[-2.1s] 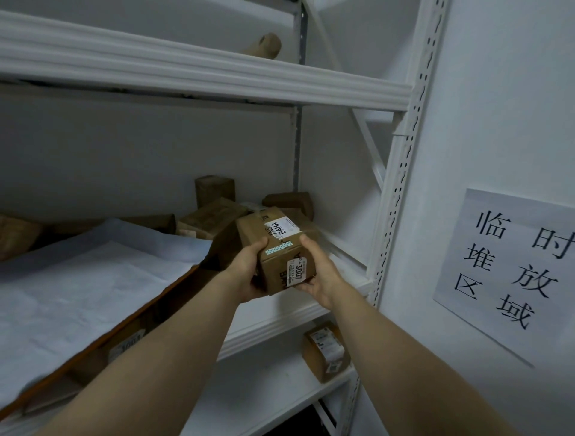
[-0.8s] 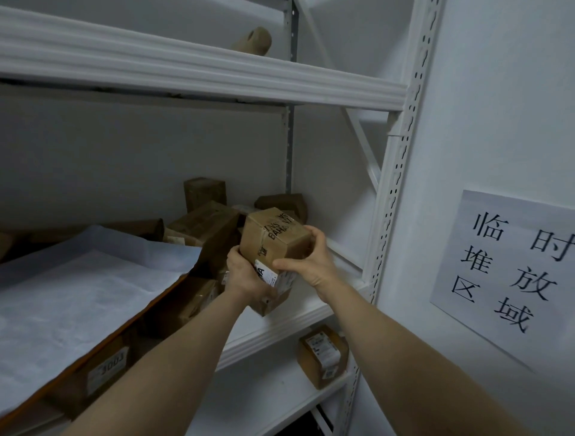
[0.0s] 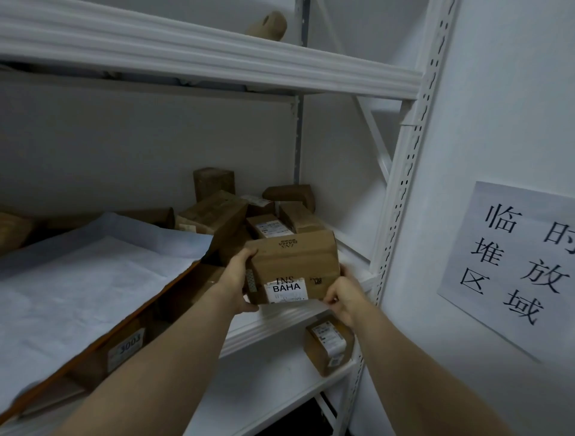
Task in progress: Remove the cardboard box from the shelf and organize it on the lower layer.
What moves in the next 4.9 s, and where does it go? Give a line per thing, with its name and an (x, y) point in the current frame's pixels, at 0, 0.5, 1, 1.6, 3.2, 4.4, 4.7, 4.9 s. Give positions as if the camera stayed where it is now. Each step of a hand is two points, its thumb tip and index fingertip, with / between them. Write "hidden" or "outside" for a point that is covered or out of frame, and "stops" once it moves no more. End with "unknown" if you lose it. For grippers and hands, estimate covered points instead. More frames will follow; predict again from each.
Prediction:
cardboard box printed BAHA: (292, 267) (296, 273) (297, 268) (286, 244) (94, 229) (102, 237) stops
narrow cardboard box with blue-marked label: (269, 228) (269, 228) (269, 228) (269, 228) (269, 228) (274, 235) (281, 234) (279, 233)
left hand: (258, 251)/(254, 269) (261, 241)/(255, 255) (274, 240)/(257, 244) (246, 205)/(241, 215) (73, 303)/(45, 291) (244, 228)/(253, 228) (259, 244)/(265, 243) (257, 246)/(262, 246)
right hand: (328, 304)/(322, 265) (324, 268)/(317, 276) (332, 260)/(323, 272) (325, 233)/(311, 250) (98, 241)/(121, 205) (272, 236)/(285, 222) (270, 255)/(294, 231) (269, 255)/(291, 230)

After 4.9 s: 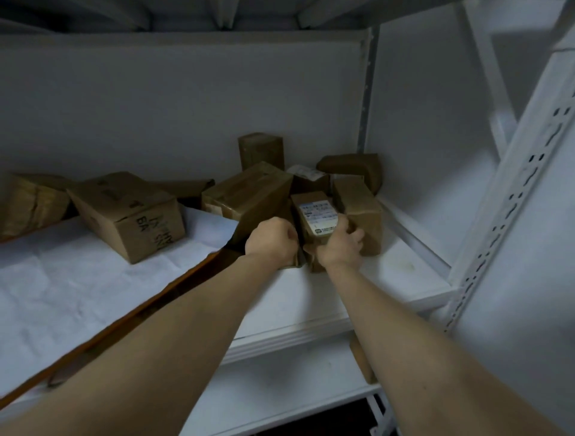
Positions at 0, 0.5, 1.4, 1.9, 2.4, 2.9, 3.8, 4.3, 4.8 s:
narrow cardboard box with blue-marked label: (317, 225) (323, 234) (326, 270) (317, 276) (313, 305) (305, 275) (309, 268) (314, 272) (304, 260)
left hand: (289, 238)/(297, 237) (285, 242)/(294, 241) (344, 286)/(326, 281) (331, 296)/(296, 257) (303, 233)/(316, 244) (299, 224)/(285, 221) (315, 274)/(261, 233) (254, 225)/(276, 229) (305, 238)/(294, 220)
right hand: (308, 247)/(339, 216) (316, 250)/(348, 227) (360, 302)/(364, 290) (319, 264)/(380, 233) (315, 290)/(362, 241) (310, 289)/(366, 223) (313, 258)/(332, 256) (344, 243)/(348, 254) (362, 231)/(323, 263)

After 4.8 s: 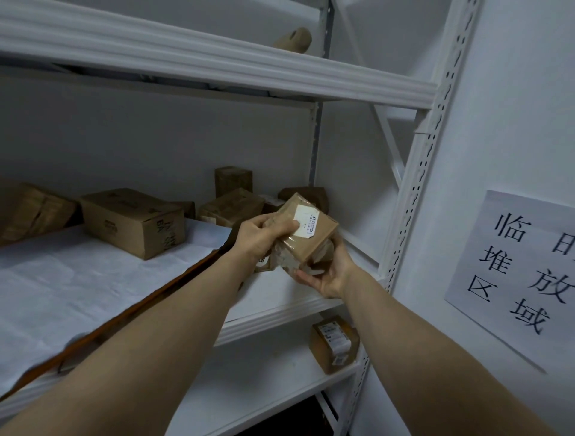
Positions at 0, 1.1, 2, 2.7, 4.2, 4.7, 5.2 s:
narrow cardboard box with blue-marked label: (301, 234) (333, 270) (379, 381) (305, 353) (303, 342) (306, 352) (306, 352)
left hand: (297, 225)/(285, 218) (334, 276)/(323, 274) (350, 363)/(335, 352) (288, 364)/(281, 361) (296, 353)/(293, 356) (331, 309)/(332, 314) (294, 242)/(296, 242)
right hand: (327, 225)/(300, 252) (347, 248)/(337, 261) (369, 384)/(392, 388) (310, 374)/(326, 353) (310, 367)/(303, 339) (349, 309)/(347, 309) (321, 248)/(336, 232)

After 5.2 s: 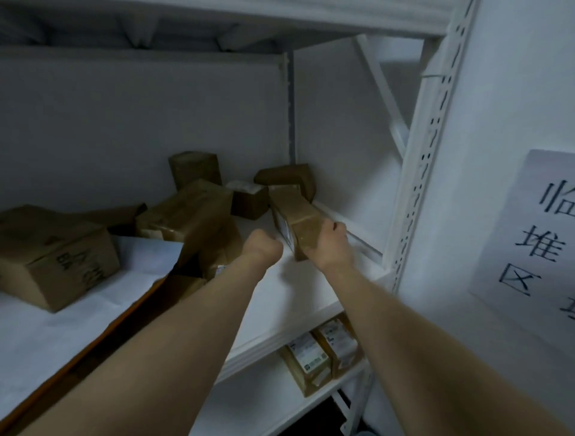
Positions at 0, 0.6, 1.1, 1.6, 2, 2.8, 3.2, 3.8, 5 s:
cardboard box with red-marked label: (297, 220) (290, 224) (289, 227) (290, 228) (286, 225) (312, 222) (306, 230) (308, 227) (284, 221)
left hand: (271, 245)/(275, 244) (259, 233)/(254, 233) (287, 235)/(272, 245) (286, 255)/(252, 227) (280, 266)/(246, 233) (285, 249)/(247, 208) (293, 253)/(270, 209) (251, 228)/(254, 231) (293, 240)/(247, 206)
right hand: (308, 246)/(324, 223) (296, 217)/(317, 204) (317, 244)/(306, 241) (272, 231)/(305, 198) (262, 240)/(303, 183) (346, 209)/(314, 235) (335, 209)/(317, 244) (321, 225)/(313, 233) (268, 271)/(323, 203)

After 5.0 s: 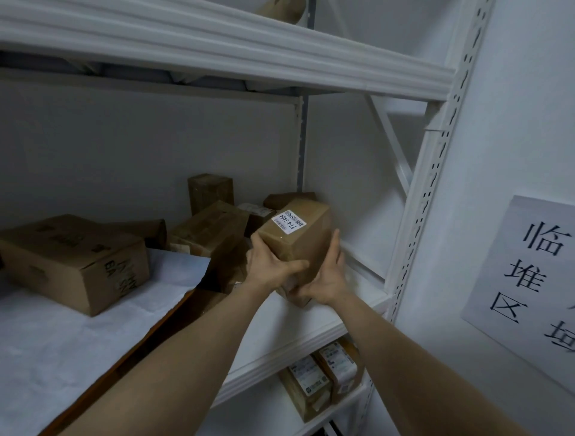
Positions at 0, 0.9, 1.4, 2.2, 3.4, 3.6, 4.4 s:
cardboard box with red-marked label: (295, 245) (313, 279) (309, 300) (400, 403) (266, 426) (263, 417) (271, 400)
left hand: (315, 262)/(272, 229) (302, 266)/(293, 271) (328, 296)/(305, 293) (413, 429)/(385, 404) outside outside (268, 419)/(269, 414)
right hand: (287, 291)/(338, 230) (323, 319)/(350, 286) (375, 361)/(372, 317) outside (285, 434)/(293, 431) (278, 425)/(289, 427) outside/(277, 414)

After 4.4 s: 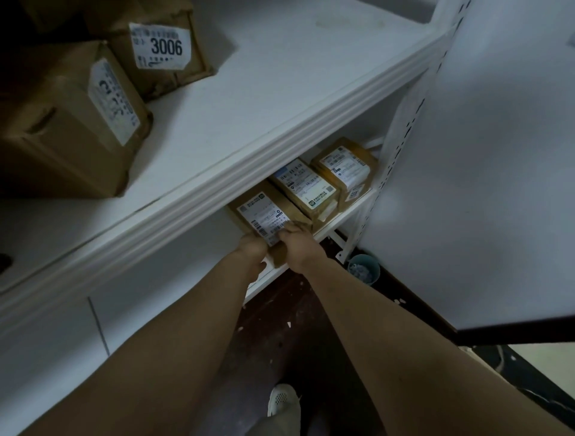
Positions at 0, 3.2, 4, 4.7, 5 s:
left hand: (268, 238)/(269, 233) outside outside unknown
right hand: (286, 253)/(279, 232) outside outside outside unknown

